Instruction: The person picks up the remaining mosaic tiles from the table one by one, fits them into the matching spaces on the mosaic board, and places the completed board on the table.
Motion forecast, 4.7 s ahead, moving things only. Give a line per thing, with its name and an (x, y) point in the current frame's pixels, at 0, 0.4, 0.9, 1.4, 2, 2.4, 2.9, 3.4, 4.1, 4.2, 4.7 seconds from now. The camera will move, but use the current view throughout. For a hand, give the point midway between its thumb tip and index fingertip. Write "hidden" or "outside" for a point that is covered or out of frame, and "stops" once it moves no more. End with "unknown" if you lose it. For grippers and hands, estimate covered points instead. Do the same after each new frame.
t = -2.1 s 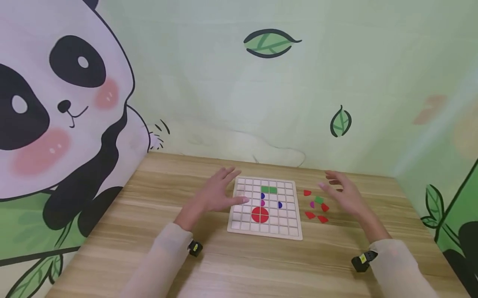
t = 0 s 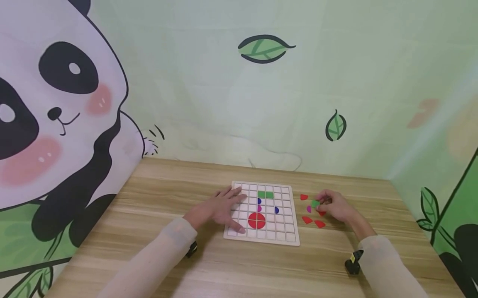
green square tile: (315, 204) (313, 199) (295, 192) (286, 190) (279, 191) (278, 193) stops
right hand: (307, 199) (305, 194) (290, 187) (282, 184) (275, 185) (274, 187) (274, 189) (274, 189) (274, 189) (274, 188) (290, 181)

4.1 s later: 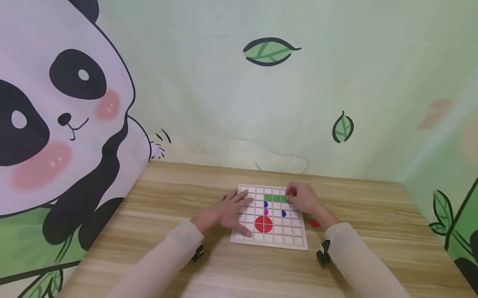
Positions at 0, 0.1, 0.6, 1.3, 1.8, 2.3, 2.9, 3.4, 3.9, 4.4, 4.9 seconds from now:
right hand: (280, 192) (280, 191) (297, 183) (307, 201) (307, 205) (307, 206) (307, 207) (309, 206) (309, 207) (308, 206) (302, 202)

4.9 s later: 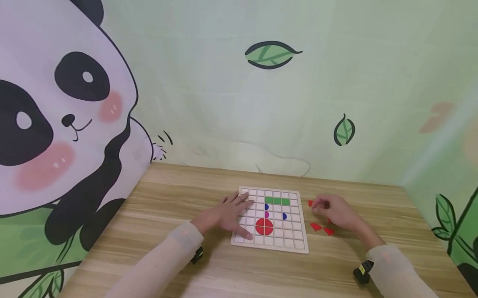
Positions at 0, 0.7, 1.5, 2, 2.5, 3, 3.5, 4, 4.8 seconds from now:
magenta semicircle tile: (314, 208) (295, 216) (293, 216) (288, 208) (286, 209) stops
right hand: (304, 205) (288, 207) (288, 210) (283, 204) (281, 203) stops

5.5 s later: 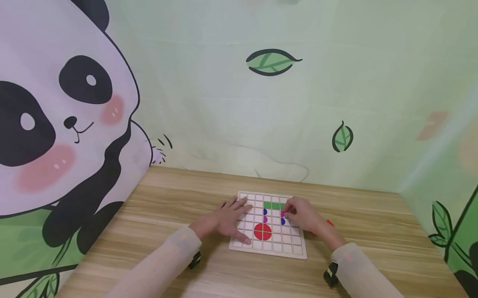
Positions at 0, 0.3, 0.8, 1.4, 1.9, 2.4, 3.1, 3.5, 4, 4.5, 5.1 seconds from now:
red quarter-circle tile: hidden hidden (308, 208) (309, 208) (308, 208) (300, 206) (286, 217) (281, 223) (277, 226) (276, 230) (276, 230)
right hand: (278, 209) (286, 205) (302, 201) (301, 203) (302, 203) (293, 202) (280, 211) (276, 215) (272, 217) stops

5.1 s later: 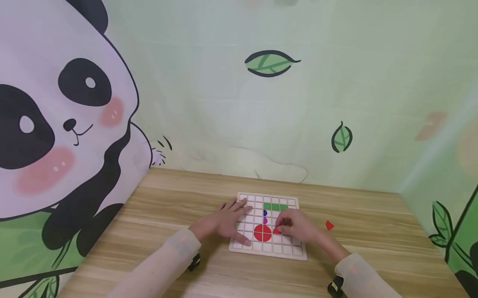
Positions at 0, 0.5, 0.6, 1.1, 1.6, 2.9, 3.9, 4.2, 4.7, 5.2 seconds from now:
red quarter-circle tile: (329, 225) (329, 225) (329, 225) (329, 225) hidden (329, 225) (327, 225) (327, 224) (327, 224) (306, 222)
right hand: (271, 222) (271, 222) (271, 222) (274, 218) (291, 210) (318, 216) (318, 219) (319, 219) (316, 218) (298, 214)

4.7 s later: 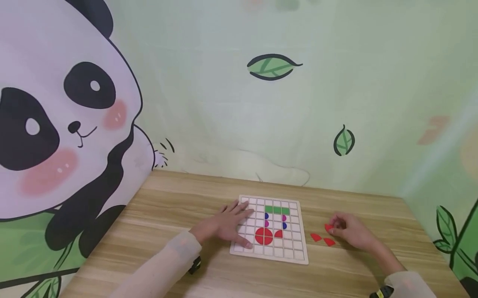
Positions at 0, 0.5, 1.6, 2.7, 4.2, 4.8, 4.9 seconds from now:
red quarter-circle tile: (329, 228) (308, 225) (281, 239) stops
right hand: (318, 222) (299, 218) (274, 229) (274, 233) (275, 232) (281, 224) (285, 220)

